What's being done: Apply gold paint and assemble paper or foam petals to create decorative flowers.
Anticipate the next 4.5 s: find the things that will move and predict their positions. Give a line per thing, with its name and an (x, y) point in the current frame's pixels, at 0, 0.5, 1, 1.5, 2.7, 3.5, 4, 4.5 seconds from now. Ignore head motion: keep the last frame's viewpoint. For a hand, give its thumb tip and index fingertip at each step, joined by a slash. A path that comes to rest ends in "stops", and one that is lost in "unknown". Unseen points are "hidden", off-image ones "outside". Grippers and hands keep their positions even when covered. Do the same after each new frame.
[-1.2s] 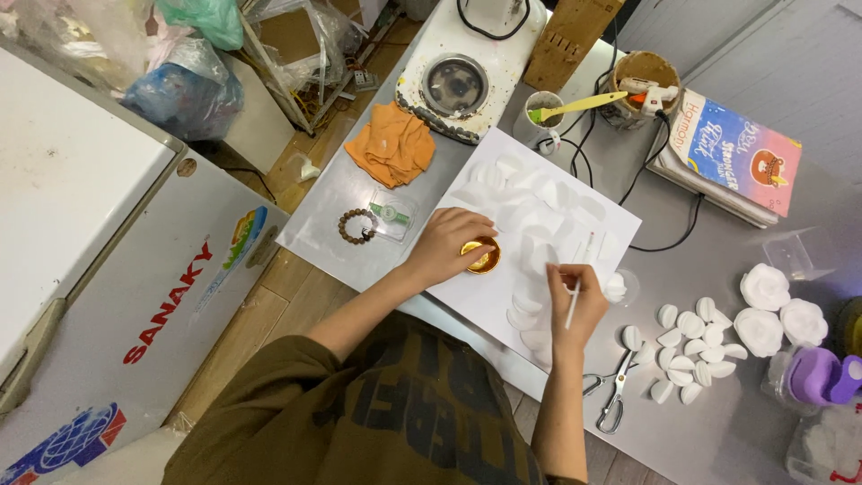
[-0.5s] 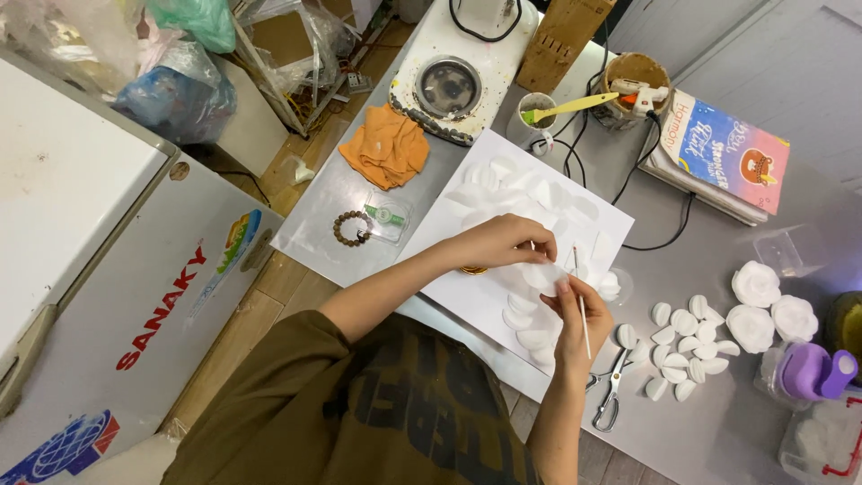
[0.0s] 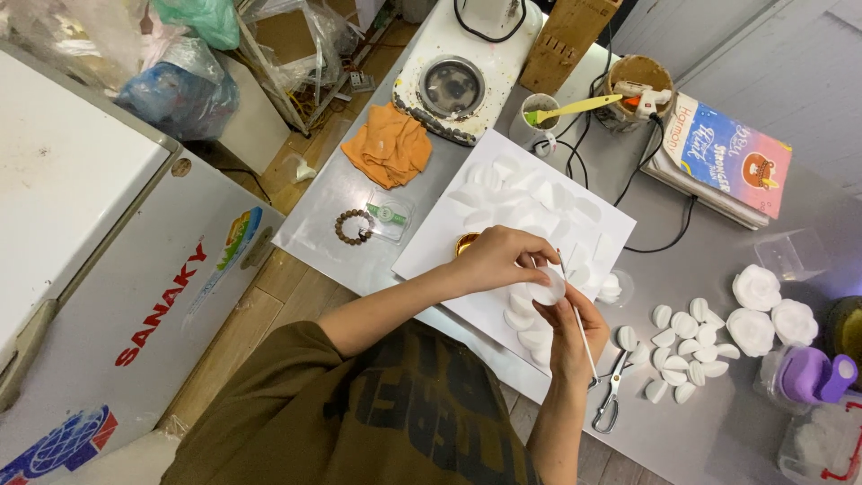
thin white paintbrush: (578, 321) (613, 337) (570, 317) (572, 313) (589, 337) (506, 267) (572, 337) (599, 338)
white foam petal: (548, 286) (587, 310) (532, 290) (534, 304) (543, 314) (445, 243) (489, 290) (502, 303)
white foam petal: hidden (465, 197) (503, 270) (532, 302) hidden hidden hidden hidden
left hand: (547, 283)/(555, 262) (458, 203)/(447, 187) (498, 257)/(495, 249) (535, 298)/(530, 287) (524, 332)/(535, 298) (431, 251)/(439, 237) (475, 296)/(488, 279) (485, 310)/(496, 290)
right hand: (562, 299)/(561, 281) (594, 316)/(598, 309) (551, 297)/(555, 288) (550, 312)/(549, 296) (560, 323)/(570, 312) (500, 246)/(495, 260) (604, 351)/(558, 323) (609, 326)/(574, 312)

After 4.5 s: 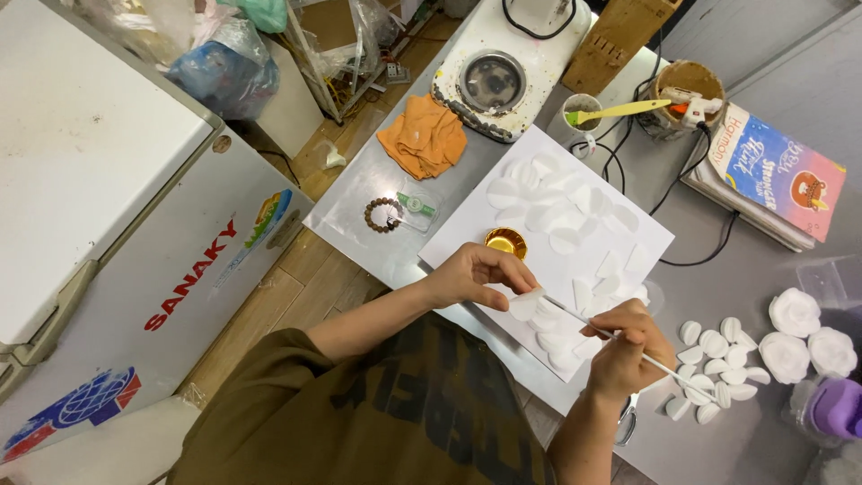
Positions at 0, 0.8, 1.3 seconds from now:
thin white paintbrush: (626, 348) (564, 293) (599, 345)
white foam petal: (525, 304) (516, 272) (535, 310)
white foam petal: hidden (543, 289) (544, 323)
left hand: (507, 310)/(520, 291) (501, 279)/(509, 258) (513, 319)/(528, 300)
right hand: (638, 337)/(600, 320) (553, 295)/(551, 286) (560, 319)/(564, 331)

